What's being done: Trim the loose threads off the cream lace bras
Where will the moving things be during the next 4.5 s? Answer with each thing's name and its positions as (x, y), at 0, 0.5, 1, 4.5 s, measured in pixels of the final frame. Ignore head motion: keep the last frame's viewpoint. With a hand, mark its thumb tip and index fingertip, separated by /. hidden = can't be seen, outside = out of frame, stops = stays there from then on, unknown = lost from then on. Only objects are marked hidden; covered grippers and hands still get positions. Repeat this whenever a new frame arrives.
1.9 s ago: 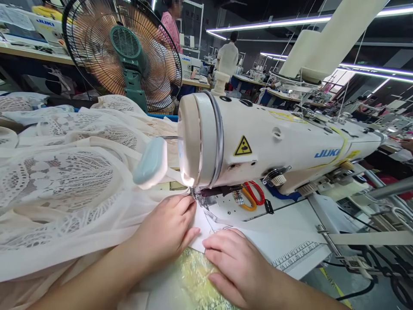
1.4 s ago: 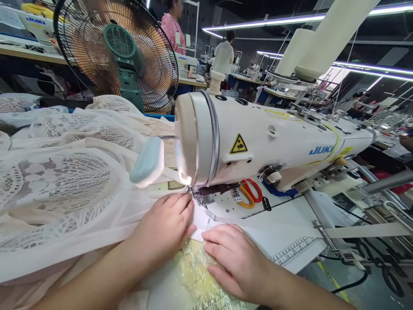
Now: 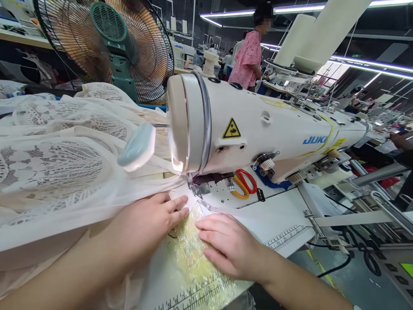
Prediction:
red and orange scissors: (240, 184) (240, 184) (240, 184) (301, 264)
right hand: (207, 253)/(197, 242) (207, 253)/(197, 242) (207, 253)/(197, 242) (280, 270)/(295, 265)

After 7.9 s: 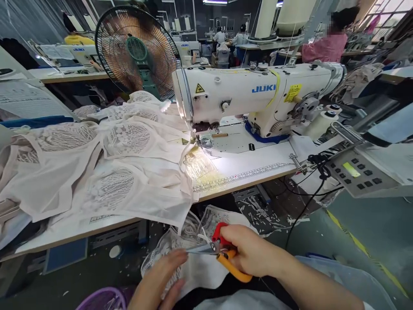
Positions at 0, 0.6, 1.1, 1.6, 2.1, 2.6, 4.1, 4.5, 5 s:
red and orange scissors: (219, 250) (226, 233) (242, 234) (243, 230) (243, 226) (230, 237) (247, 219) (254, 222) (258, 224)
cream lace bra: (197, 250) (198, 243) (198, 246) (200, 244) (201, 246) (203, 236) (207, 245) (206, 239) (209, 240)
left hand: (186, 276)/(196, 252) (204, 237)/(202, 235) (206, 233)/(204, 234) (204, 229)/(197, 223) (203, 232)/(194, 215) (222, 246)/(223, 246) (224, 225)/(222, 234) (230, 227)/(231, 237) (229, 224)/(230, 234)
right hand: (229, 261)/(228, 256) (229, 248)/(229, 242) (234, 239)/(242, 237) (231, 236)/(241, 234) (231, 236)/(237, 235) (226, 250)/(235, 243) (234, 240)/(239, 229) (238, 230)/(240, 223) (250, 250)/(258, 226)

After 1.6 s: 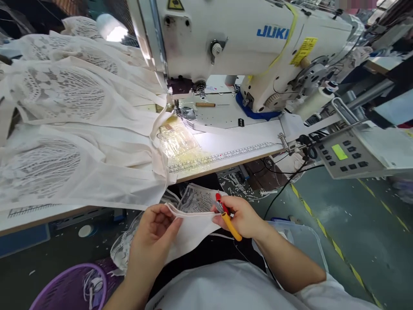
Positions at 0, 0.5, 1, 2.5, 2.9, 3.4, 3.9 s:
red and orange scissors: (225, 214) (225, 211) (210, 224) (232, 206) (239, 209) (241, 208) (241, 213)
cream lace bra: (177, 228) (175, 232) (182, 222) (190, 234) (187, 226) (188, 228) (181, 228)
left hand: (181, 217)/(171, 210) (180, 220)/(169, 202) (202, 236)/(202, 234) (204, 214)/(202, 223) (211, 215)/(212, 224) (210, 213)/(211, 223) (206, 209)/(208, 221)
right hand: (212, 222)/(222, 219) (211, 222)/(218, 219) (206, 238)/(216, 229) (216, 232)/(221, 215) (221, 219)/(223, 209) (232, 236)/(241, 209) (235, 240)/(246, 214)

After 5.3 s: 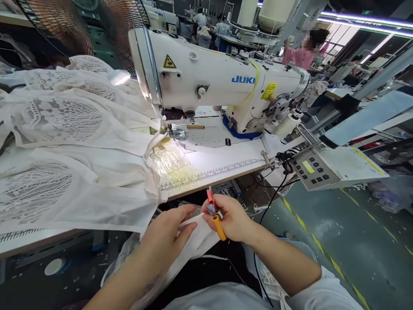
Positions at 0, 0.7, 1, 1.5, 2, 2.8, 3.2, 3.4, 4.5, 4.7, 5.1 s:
red and orange scissors: (214, 214) (177, 219) (158, 217) (150, 212) (152, 229) (156, 227) (157, 222) (158, 222) (157, 221) (158, 214) (159, 214)
cream lace bra: (181, 248) (142, 242) (130, 239) (134, 236) (133, 228) (136, 221) (142, 217) stops
left hand: (191, 222)/(194, 216) (140, 204)/(141, 195) (128, 205)/(130, 194) (124, 216)/(133, 208) (116, 222)/(132, 209) (122, 213)/(136, 201) (122, 214)/(138, 199) (124, 213)/(138, 199) (121, 214)/(136, 201) (124, 215)/(137, 201) (126, 215)/(137, 201)
right hand: (207, 217)/(208, 216) (185, 204)/(176, 206) (169, 198)/(165, 205) (163, 194)/(165, 203) (160, 210)/(158, 215) (168, 212)/(156, 202) (165, 213)/(159, 202) (165, 212)/(158, 202) (165, 205)/(160, 202) (166, 198)/(161, 199) (167, 201)/(163, 203)

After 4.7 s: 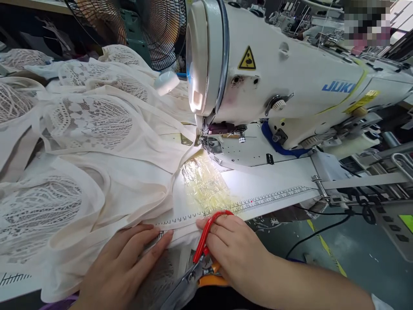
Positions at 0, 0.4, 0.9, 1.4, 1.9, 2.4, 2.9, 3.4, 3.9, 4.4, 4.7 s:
red and orange scissors: (200, 267) (199, 264) (197, 269) (193, 220) (189, 226) (250, 309) outside (250, 304) outside (328, 263) (289, 273)
cream lace bra: (179, 258) (181, 258) (183, 255) (187, 260) (185, 257) (183, 275) (183, 269) (185, 266) (177, 263) (174, 272) (168, 271)
cream lace bra: (61, 211) (61, 211) (61, 211) (61, 211) (61, 211) (61, 211) (61, 211) (61, 211) (61, 211) (61, 211) (94, 214)
left hand: (154, 250)/(170, 235) (157, 253)/(170, 235) (158, 253)/(170, 237) (156, 241)/(159, 232) (149, 268)/(149, 276) outside outside outside/(199, 277) outside/(142, 306) unknown
right hand: (209, 244)/(199, 238) (209, 246)/(201, 244) (211, 250)/(199, 244) (206, 224)/(201, 226) (204, 236)/(204, 237) outside outside (258, 301)/outside outside (318, 270)/(322, 269) (277, 279)/(274, 271)

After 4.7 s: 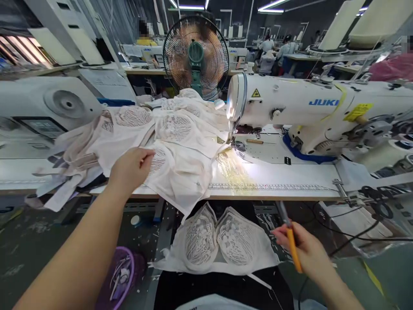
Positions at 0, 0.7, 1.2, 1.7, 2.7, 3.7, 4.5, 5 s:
red and orange scissors: (289, 234) (260, 201) (261, 276) (257, 247) (259, 238) (274, 242) (287, 240) (272, 242)
cream lace bra: (168, 171) (148, 218) (217, 257) (209, 277) (234, 262) (235, 252) (233, 250) (228, 249)
right hand: (278, 234)/(278, 235) (239, 213)/(250, 209) (240, 287)/(249, 278) (252, 273)/(263, 254) (243, 253)/(247, 249) (265, 258)/(263, 244) (268, 245)/(269, 239) (256, 236)/(261, 234)

